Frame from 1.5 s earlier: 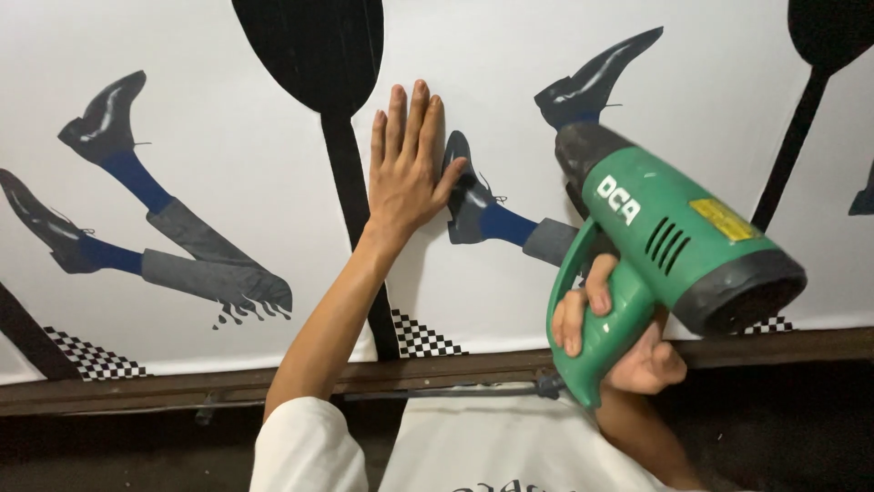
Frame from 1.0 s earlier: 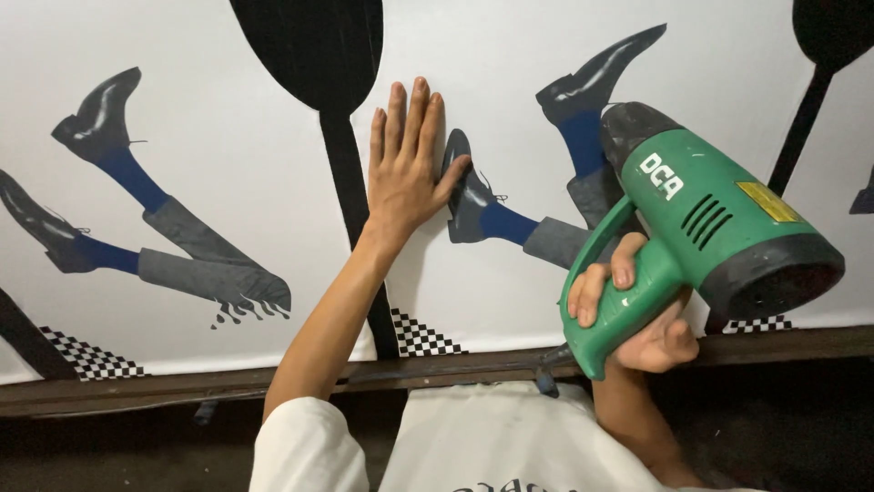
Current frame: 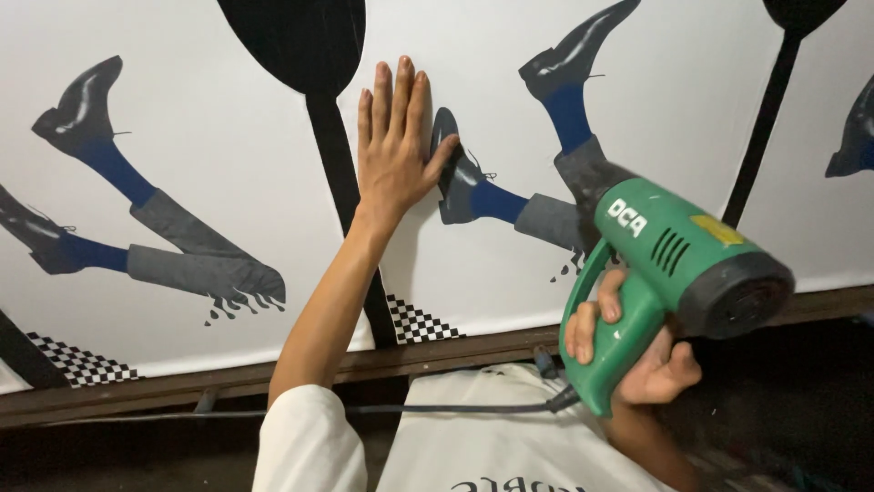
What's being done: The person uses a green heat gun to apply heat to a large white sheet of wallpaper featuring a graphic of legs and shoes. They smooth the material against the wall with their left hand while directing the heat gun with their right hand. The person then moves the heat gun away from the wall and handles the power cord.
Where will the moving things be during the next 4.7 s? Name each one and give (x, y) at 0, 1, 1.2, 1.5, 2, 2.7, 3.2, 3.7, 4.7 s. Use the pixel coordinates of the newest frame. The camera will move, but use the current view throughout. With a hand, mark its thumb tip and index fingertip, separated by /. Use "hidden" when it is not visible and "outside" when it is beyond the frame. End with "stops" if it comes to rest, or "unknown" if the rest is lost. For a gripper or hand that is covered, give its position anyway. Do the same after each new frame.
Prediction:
green heat gun: (661, 260) (586, 308) (576, 324) (459, 411) outside outside outside outside outside
black power cord: (382, 409) (337, 475) (323, 491) outside outside outside outside outside outside
left hand: (458, 133)/(421, 74) (402, 110)/(399, 63) (353, 176)/(344, 130) (235, 387)/(213, 339) outside outside outside outside outside
right hand: (680, 345)/(629, 274) (636, 403)/(563, 362) (625, 428)/(555, 358) outside/(474, 465) outside outside outside outside outside

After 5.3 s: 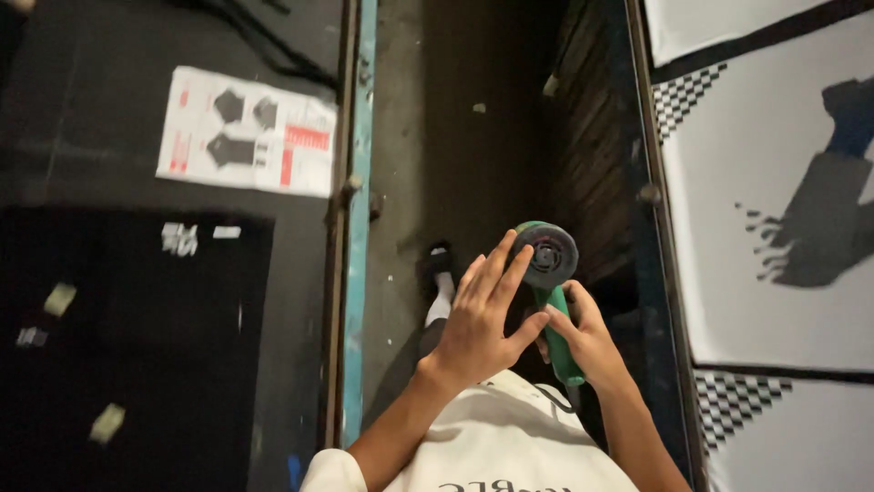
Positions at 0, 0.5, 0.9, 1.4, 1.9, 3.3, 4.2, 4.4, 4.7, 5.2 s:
green heat gun: (546, 271) (539, 118) (555, 53) (581, 32) (564, 9) (474, 103) (458, 255) (478, 299) (498, 346) (483, 464)
black power cord: (552, 394) outside outside outside outside outside (758, 182) (731, 230) (729, 288) (782, 412)
left hand: (549, 311)/(531, 248) (543, 126)/(540, 58) (581, 23)/outside outside outside/(651, 1) (517, 107)/(514, 124) (492, 302)/(496, 316) (513, 353)/(515, 365) (533, 414)/(529, 412) outside
right hand: (547, 304)/(542, 298) (539, 155)/(567, 118) (557, 85)/(587, 59) (578, 54)/(613, 49) (542, 17)/(588, 56) (466, 109)/(468, 171) (424, 235)/(419, 305) (481, 281)/(459, 353) (492, 323)/(475, 395) (454, 422)/outside

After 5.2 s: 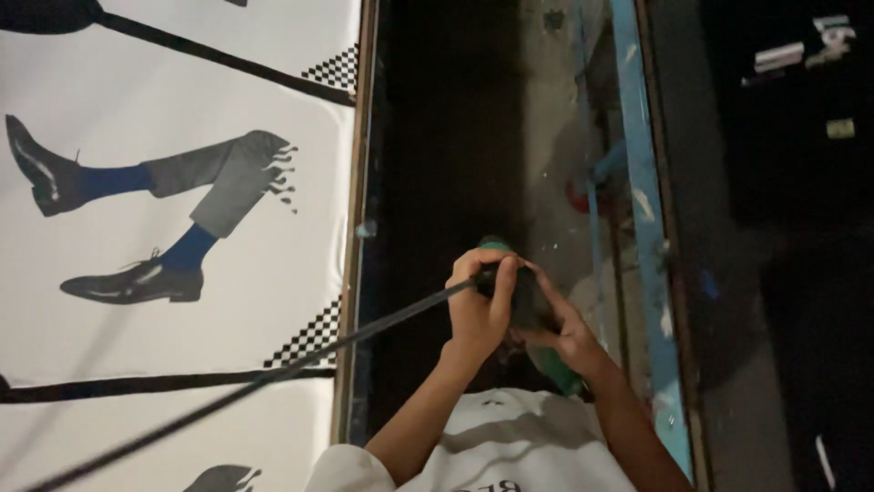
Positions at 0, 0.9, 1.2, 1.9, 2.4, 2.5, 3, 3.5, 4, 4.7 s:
green heat gun: (527, 309) (546, 145) (520, 99) (492, 40) (499, 11) outside outside outside outside outside
black power cord: (273, 379) (299, 125) (277, 98) (273, 48) outside outside outside outside outside outside
left hand: (508, 257)/(507, 259) (528, 73)/(531, 78) (496, 28)/(498, 32) outside outside outside outside outside outside outside
right hand: (549, 340)/(532, 267) (539, 178)/(547, 116) (514, 136)/(514, 72) (489, 74)/(490, 24) (497, 28)/outside (496, 23)/outside outside outside outside outside

